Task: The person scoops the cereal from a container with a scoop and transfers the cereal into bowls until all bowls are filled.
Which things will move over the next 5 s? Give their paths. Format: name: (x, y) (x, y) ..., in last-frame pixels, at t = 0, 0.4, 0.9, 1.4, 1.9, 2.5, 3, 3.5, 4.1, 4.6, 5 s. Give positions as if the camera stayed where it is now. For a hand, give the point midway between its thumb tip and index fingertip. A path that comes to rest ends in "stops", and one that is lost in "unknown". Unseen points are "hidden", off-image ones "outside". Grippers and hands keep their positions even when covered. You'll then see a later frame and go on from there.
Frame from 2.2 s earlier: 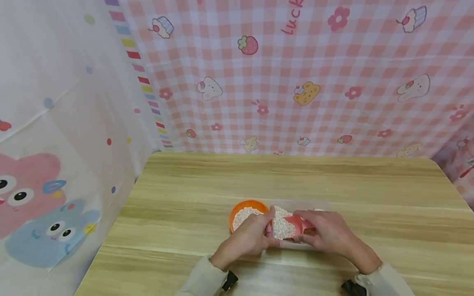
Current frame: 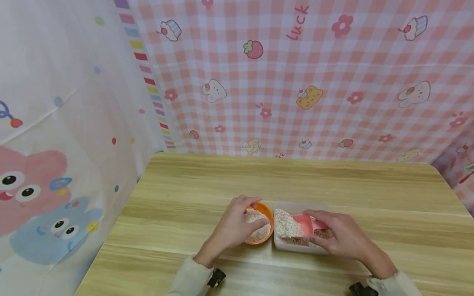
pink plastic scoop: (298, 226) (299, 226) (299, 224) (299, 218) (291, 212) (278, 215) (273, 217) (269, 217) (264, 218) (262, 218) (266, 214)
left hand: (263, 207) (248, 206) (249, 215) stops
right hand: (300, 222) (301, 221) (301, 221) (303, 215) (295, 208) (280, 211) (273, 214) (269, 213) (263, 214) (259, 215) (265, 209)

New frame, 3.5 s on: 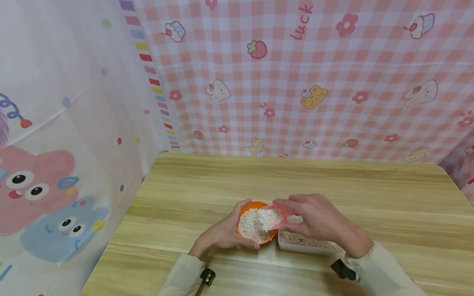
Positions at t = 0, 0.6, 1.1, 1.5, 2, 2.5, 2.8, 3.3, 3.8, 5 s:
pink plastic scoop: (273, 217) (268, 218) (266, 218) (269, 214) (280, 209) (301, 212) (309, 216) (314, 220) (307, 220) (299, 231)
left hand: (253, 216) (253, 216) (254, 217) (254, 217) (253, 216) (252, 215) (257, 206) (277, 217) (281, 222) (282, 221)
right hand: (273, 213) (266, 214) (263, 215) (269, 209) (282, 207) (304, 210) (310, 214) (314, 217) (308, 217) (297, 226)

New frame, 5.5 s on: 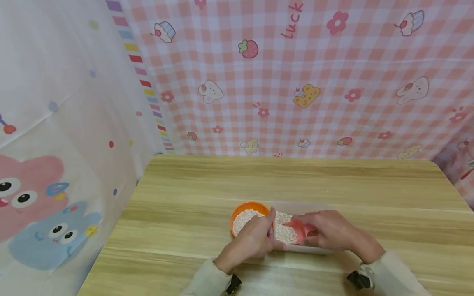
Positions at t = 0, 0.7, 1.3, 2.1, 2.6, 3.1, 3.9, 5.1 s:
pink plastic scoop: (294, 231) (294, 229) (293, 225) (298, 225) (298, 225) (298, 224) (298, 223) (299, 217)
left hand: (277, 221) (277, 221) (277, 221) (277, 221) (277, 221) (273, 216) (251, 209) (248, 218)
right hand: (292, 227) (291, 225) (292, 221) (301, 219) (300, 219) (300, 219) (300, 218) (302, 213)

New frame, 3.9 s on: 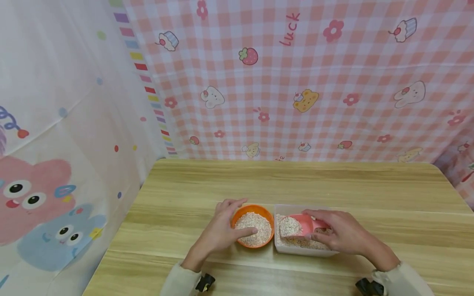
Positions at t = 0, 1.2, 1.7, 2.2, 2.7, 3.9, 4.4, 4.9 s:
pink plastic scoop: (298, 225) (300, 219) (293, 213) (280, 208) (277, 209) (274, 211) (273, 210) (278, 208)
right hand: (300, 220) (303, 215) (297, 209) (284, 204) (280, 206) (273, 209) (272, 206) (279, 206)

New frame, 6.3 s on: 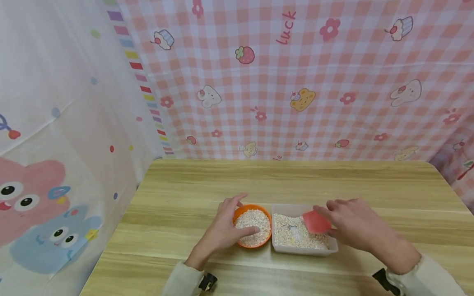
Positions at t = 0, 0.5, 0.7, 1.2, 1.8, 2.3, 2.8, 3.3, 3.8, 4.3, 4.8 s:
pink plastic scoop: (316, 222) (314, 230) (311, 232) (299, 233) (293, 226) stops
left hand: (252, 209) (276, 220) stops
right hand: (314, 219) (312, 227) (308, 231) (297, 232) (293, 229) (292, 222) (291, 220) (290, 221) (292, 221) (294, 221) (296, 220)

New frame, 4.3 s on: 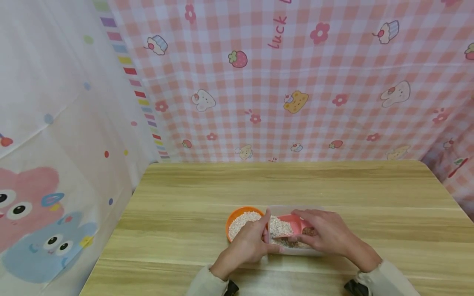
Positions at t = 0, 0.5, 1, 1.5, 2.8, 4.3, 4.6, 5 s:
pink plastic scoop: (287, 226) (289, 226) (289, 223) (288, 223) (293, 218) (279, 208) (271, 207) (261, 206)
left hand: (274, 223) (273, 223) (274, 223) (271, 220) (243, 223) stops
right hand: (290, 221) (291, 221) (291, 220) (292, 220) (297, 214) (283, 205) (274, 204) (264, 203)

